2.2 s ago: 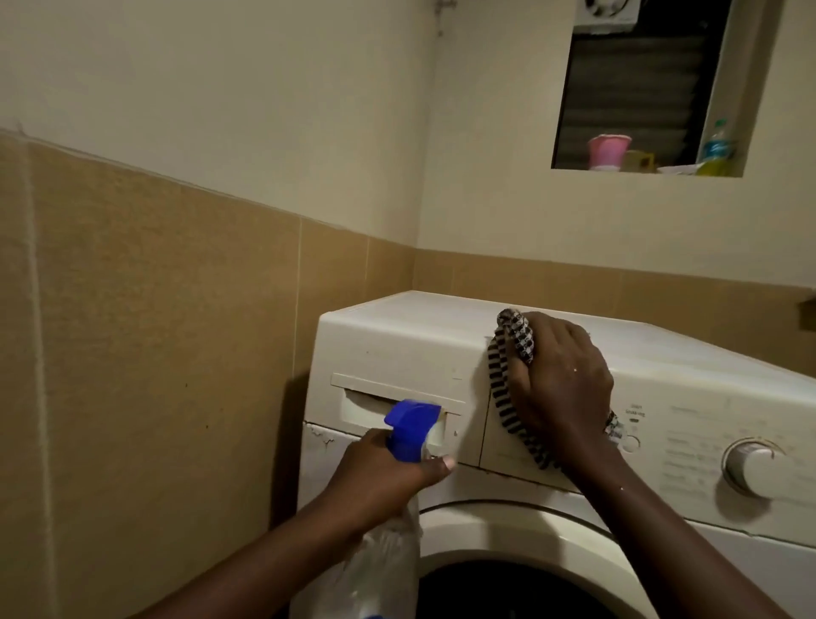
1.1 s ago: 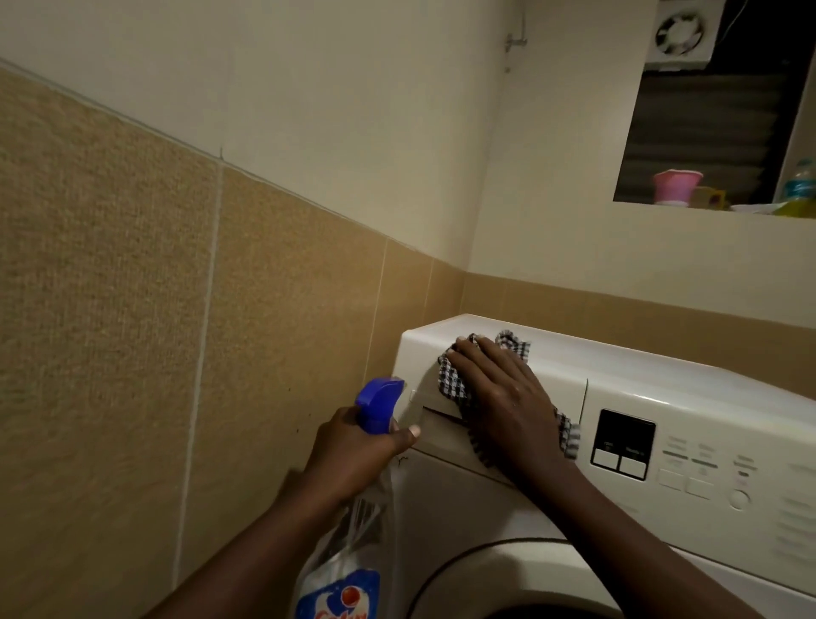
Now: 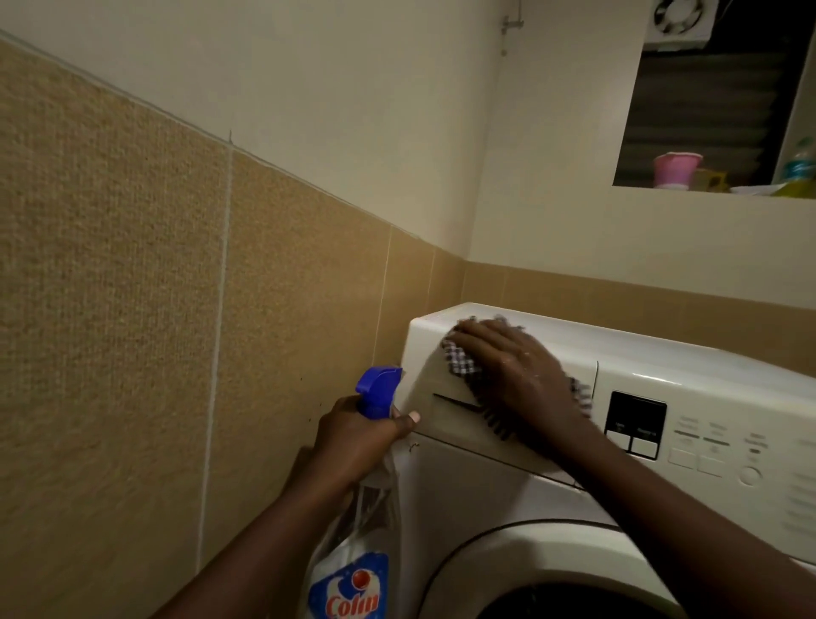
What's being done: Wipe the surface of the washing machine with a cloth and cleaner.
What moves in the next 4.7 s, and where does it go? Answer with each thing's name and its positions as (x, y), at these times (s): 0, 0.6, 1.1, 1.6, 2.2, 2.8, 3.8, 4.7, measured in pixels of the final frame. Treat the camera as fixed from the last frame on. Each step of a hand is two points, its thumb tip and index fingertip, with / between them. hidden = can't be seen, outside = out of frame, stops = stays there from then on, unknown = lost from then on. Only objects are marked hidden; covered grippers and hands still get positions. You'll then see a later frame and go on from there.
clear spray bottle with blue nozzle: (361, 517) (369, 544) (346, 538) (411, 567) (382, 556) (386, 573) (477, 595) (450, 600)
black and white checkered cloth: (495, 375) (498, 378) (429, 439) (563, 473) (468, 450) (466, 446) (650, 429) (564, 431)
left hand: (418, 412)/(394, 409) (432, 448)/(401, 438) (396, 430)/(381, 422) (487, 476)/(453, 465) (432, 458)/(419, 438) (441, 478)/(429, 454) (570, 515)/(536, 490) (512, 491)/(496, 480)
right hand: (476, 374)/(458, 332) (480, 393)/(469, 348) (411, 476)/(393, 437) (555, 520)/(539, 448) (457, 459)/(452, 417) (445, 463)/(431, 425) (656, 446)/(633, 380) (543, 447)/(551, 383)

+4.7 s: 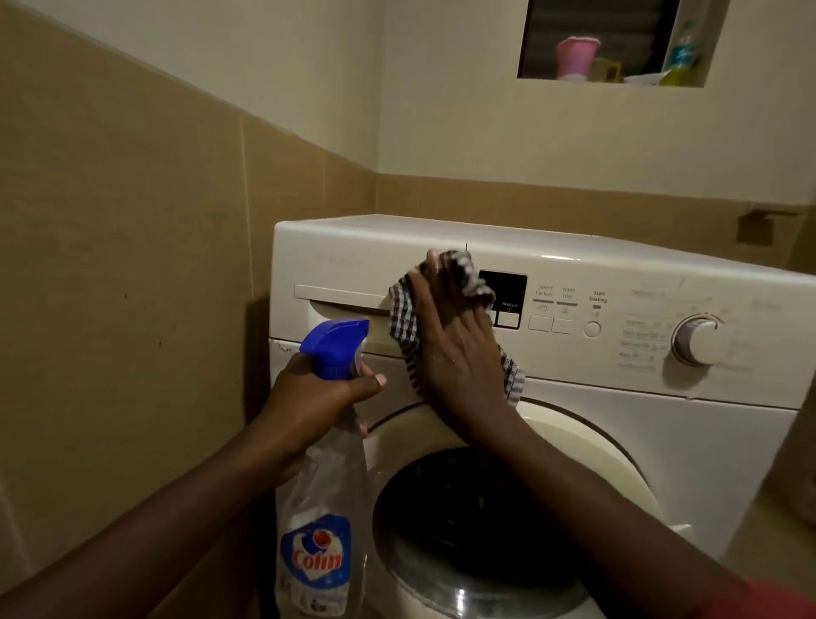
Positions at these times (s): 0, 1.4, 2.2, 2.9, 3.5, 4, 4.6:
clear spray bottle with blue nozzle: (325, 482) (387, 461) (484, 484) (424, 485) (422, 471) (433, 480) (573, 460)
black and white checkered cloth: (440, 316) (556, 391) (725, 347) (558, 340) (497, 325) (571, 332) (726, 421)
left hand: (384, 377)/(371, 370) (447, 371)/(435, 361) (551, 384)/(519, 373) (472, 392)/(450, 375) (468, 378)/(455, 366) (483, 384)/(467, 366) (644, 360)/(615, 352)
right hand: (423, 335)/(424, 271) (557, 377)/(556, 328) (755, 347)/(780, 273) (543, 360)/(549, 287) (461, 351)/(464, 284) (559, 351)/(559, 279) (733, 425)/(743, 359)

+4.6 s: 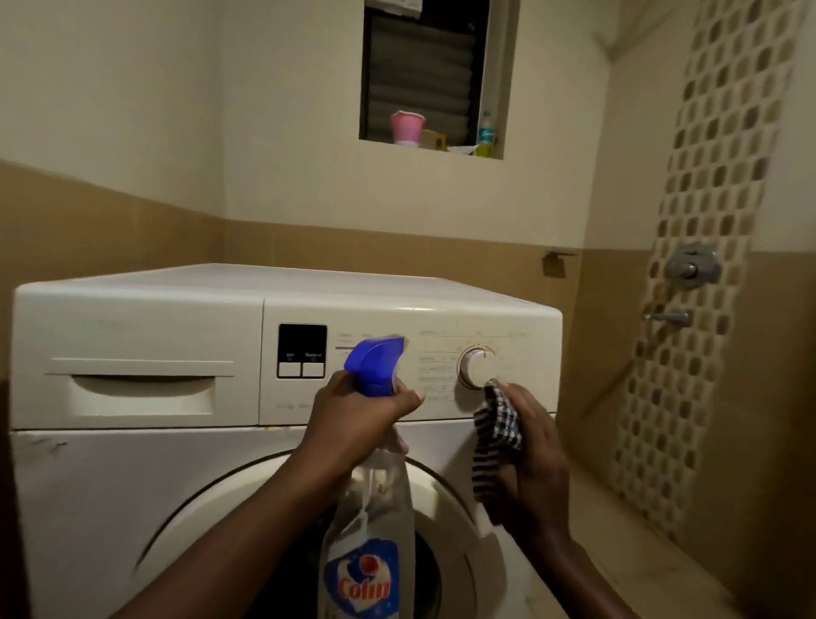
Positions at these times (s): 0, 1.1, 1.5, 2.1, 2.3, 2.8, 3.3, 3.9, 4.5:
clear spray bottle with blue nozzle: (370, 504) (348, 547) (371, 538) (476, 483) (483, 478) (482, 470) (480, 488) (425, 524) (423, 520)
black and white checkered cloth: (496, 437) (443, 415) (439, 405) (596, 405) (609, 408) (603, 393) (572, 358) (547, 381) (533, 334)
left hand: (424, 395)/(405, 390) (400, 449)/(373, 435) (421, 439)/(395, 425) (515, 390)/(500, 381) (521, 388)/(501, 374) (533, 377)/(501, 366) (544, 397)/(517, 394) (480, 437)/(459, 431) (476, 431)/(455, 428)
right hand: (500, 439)/(503, 381) (417, 452)/(420, 387) (399, 439)/(417, 370) (611, 400)/(620, 340) (626, 412)/(640, 348) (625, 395)/(637, 338) (584, 355)/(597, 303) (545, 374)/(582, 343) (512, 349)/(511, 298)

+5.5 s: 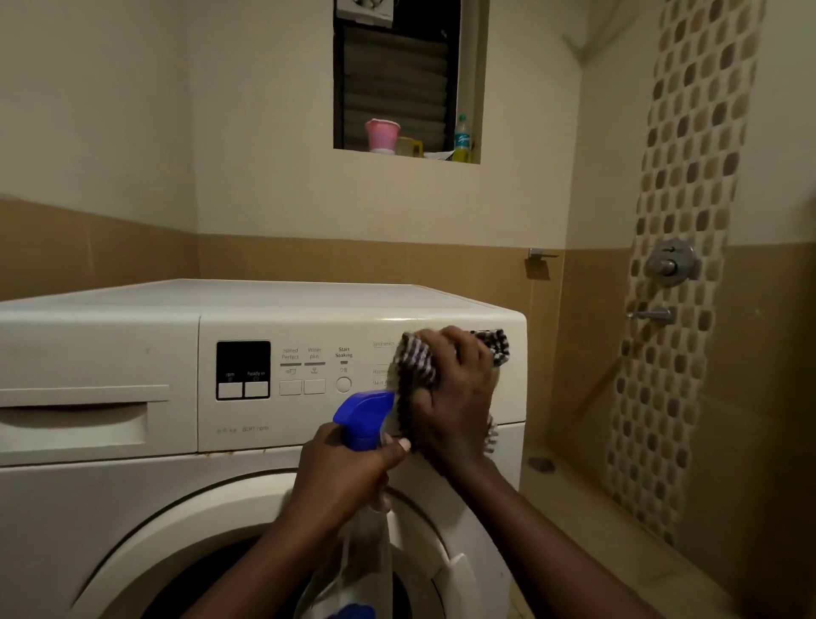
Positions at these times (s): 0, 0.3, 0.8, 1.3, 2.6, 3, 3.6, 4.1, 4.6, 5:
clear spray bottle with blue nozzle: (353, 549) (343, 544) (375, 522) (348, 554) (316, 584) (262, 602) (259, 600) outside outside outside
black and white checkered cloth: (440, 370) (451, 396) (482, 403) (439, 369) (447, 390) (451, 403) (378, 418) (493, 420) (364, 369) (284, 414)
left hand: (408, 438)/(383, 438) (398, 438)/(376, 437) (434, 409)/(403, 404) (401, 446)/(372, 438) (371, 463)/(351, 462) (327, 474)/(308, 470) (314, 475)/(300, 472) (303, 491)/(290, 492) (282, 495)/(266, 494) (253, 501)/(243, 495)
right hand: (420, 380)/(428, 331) (411, 420)/(418, 369) (501, 366)/(517, 351) (405, 396)/(395, 355) (403, 400)/(413, 360) (422, 426)/(410, 369) (330, 434)/(334, 375) (504, 366)/(535, 343) (322, 376)/(321, 322) (284, 368)/(266, 339)

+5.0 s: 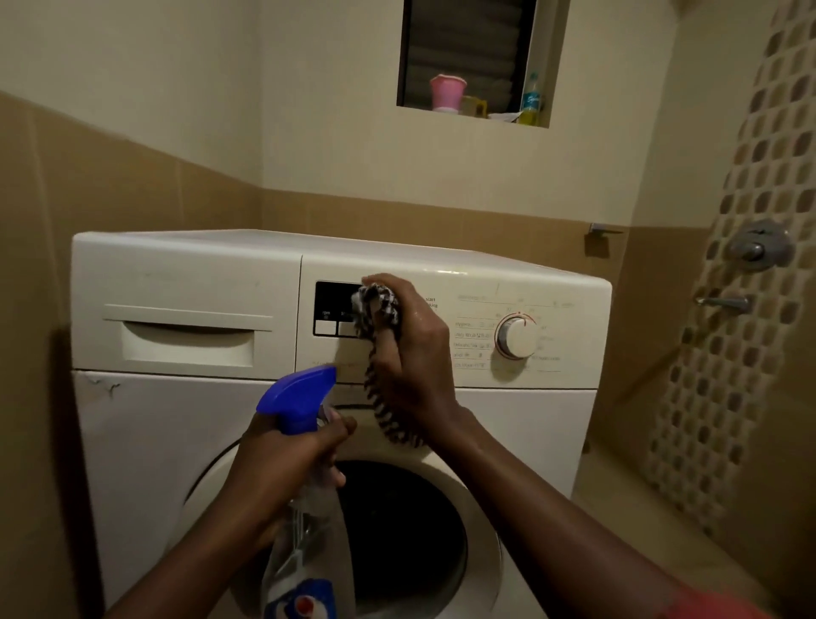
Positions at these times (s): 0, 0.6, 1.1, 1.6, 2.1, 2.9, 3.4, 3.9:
clear spray bottle with blue nozzle: (306, 526) (317, 499) (330, 410) (765, 351) outside outside outside outside
black and white checkered cloth: (381, 351) (364, 388) (486, 338) outside hidden outside outside outside
left hand: (350, 425)/(339, 420) (346, 403)/(339, 399) (378, 345)/(368, 331) (773, 286)/(743, 268) outside outside outside outside
right hand: (383, 309)/(368, 280) (365, 347)/(353, 329) (484, 306)/(464, 287) outside unknown

